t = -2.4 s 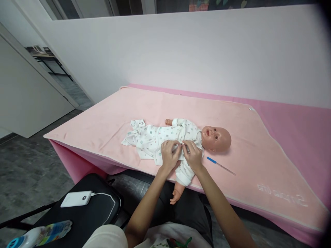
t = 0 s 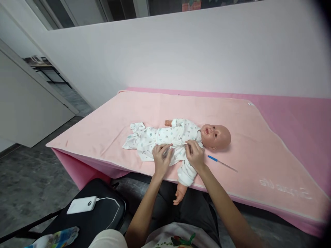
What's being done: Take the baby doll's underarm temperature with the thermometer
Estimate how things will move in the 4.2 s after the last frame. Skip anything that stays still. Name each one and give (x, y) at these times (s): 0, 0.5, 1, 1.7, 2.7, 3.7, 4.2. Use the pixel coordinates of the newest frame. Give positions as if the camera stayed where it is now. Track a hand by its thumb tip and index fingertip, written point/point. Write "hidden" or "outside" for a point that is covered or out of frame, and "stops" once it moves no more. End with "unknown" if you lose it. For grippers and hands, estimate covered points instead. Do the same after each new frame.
glass thermometer with blue end: (222, 163) (222, 163) (222, 163) (221, 163) (209, 138) hidden hidden
left hand: (172, 149)/(173, 145) (171, 149)/(170, 147) (169, 151)/(169, 150) (152, 139)/(158, 133) (178, 121)/(179, 123) (170, 127)/(172, 116) (167, 146)/(172, 139)
right hand: (187, 146)/(184, 143) (188, 145)/(185, 143) (189, 145)/(185, 143) (232, 162)/(230, 156) (217, 142)/(217, 141) (195, 123)/(191, 124) (204, 137)/(199, 135)

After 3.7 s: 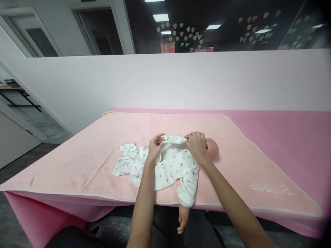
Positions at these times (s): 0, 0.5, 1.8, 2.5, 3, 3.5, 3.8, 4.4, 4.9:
left hand: (165, 145)/(166, 134) (165, 165)/(170, 156) (174, 141)/(169, 145) stops
right hand: (188, 139)/(184, 140) (197, 150)/(193, 150) (214, 139)/(205, 141) (212, 146)/(211, 137) (216, 145)/(212, 138) unknown

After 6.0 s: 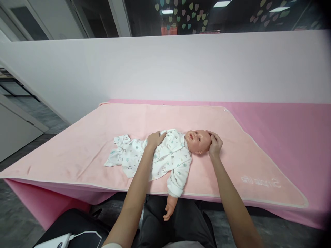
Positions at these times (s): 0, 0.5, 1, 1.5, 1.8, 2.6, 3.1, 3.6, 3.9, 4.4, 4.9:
left hand: (166, 133)/(161, 136) (165, 133)/(160, 135) (186, 148)/(186, 142) (167, 127)/(170, 131) (165, 127)/(168, 130) (182, 141)/(182, 141) (170, 131)/(170, 130) (181, 143)/(182, 141) (180, 142)/(181, 141) (179, 143)/(181, 142) (179, 142)/(180, 144)
right hand: (212, 135)/(207, 133) (210, 133)/(211, 129) (209, 134)/(206, 133) (180, 138)/(176, 138) (182, 134)/(180, 136) (223, 170)/(218, 169) (180, 147)/(177, 141) (182, 146)/(178, 143) stops

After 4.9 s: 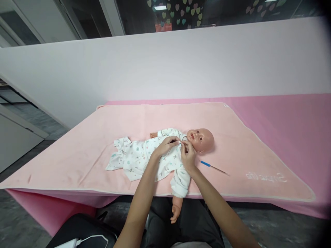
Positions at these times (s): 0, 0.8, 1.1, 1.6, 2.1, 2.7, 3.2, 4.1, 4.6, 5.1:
left hand: (180, 142)/(182, 144) (175, 141)/(176, 141) (172, 151)/(172, 147) (168, 151)/(169, 146) (168, 151)/(169, 146) (168, 151)/(170, 146) (168, 150)/(170, 147) (168, 151)/(169, 147) (167, 150)/(169, 147) (166, 153)/(170, 149)
right hand: (184, 145)/(181, 142) (180, 145)/(181, 144) (181, 145)/(180, 144) (174, 150)/(170, 145) (174, 149)/(172, 146) (174, 149)/(172, 147) (174, 149)/(172, 147) (174, 150)/(172, 147) (171, 152)/(170, 151) (170, 153)/(168, 151)

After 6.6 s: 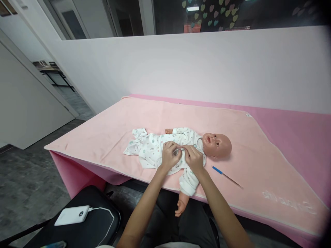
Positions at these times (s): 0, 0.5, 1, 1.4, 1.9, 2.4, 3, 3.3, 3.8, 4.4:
left hand: (180, 150)/(182, 149) (180, 150)/(182, 150) (180, 151)/(181, 150) (182, 151)/(183, 148) (167, 154)/(170, 150) (168, 151)/(172, 148) (168, 152)/(171, 149) (167, 154)/(172, 150) (173, 156)/(175, 154) (169, 154)/(170, 148)
right hand: (186, 149)/(182, 147) (186, 149)/(182, 147) (186, 149)/(182, 146) (186, 149)/(182, 146) (185, 151)/(180, 148) (174, 154)/(172, 150) (173, 155)/(172, 151) (174, 157)/(173, 155) (176, 155)/(173, 152) (176, 153)/(175, 152)

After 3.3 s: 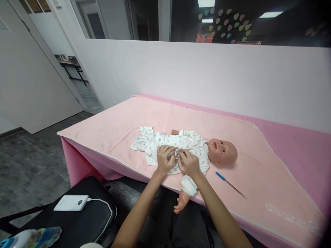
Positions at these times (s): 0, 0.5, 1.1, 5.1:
left hand: (173, 153)/(178, 149) (178, 156)/(180, 153) (175, 154)/(176, 147) (206, 158)/(206, 152)
right hand: (179, 156)/(178, 155) (182, 155)/(179, 152) (181, 153)/(180, 153) (244, 182)/(240, 192)

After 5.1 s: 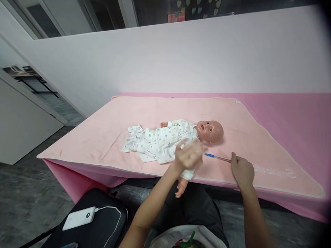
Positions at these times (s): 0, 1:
left hand: (195, 143)/(194, 137) (186, 137)/(188, 136)
right hand: (232, 154)/(231, 164) (190, 139)/(187, 132)

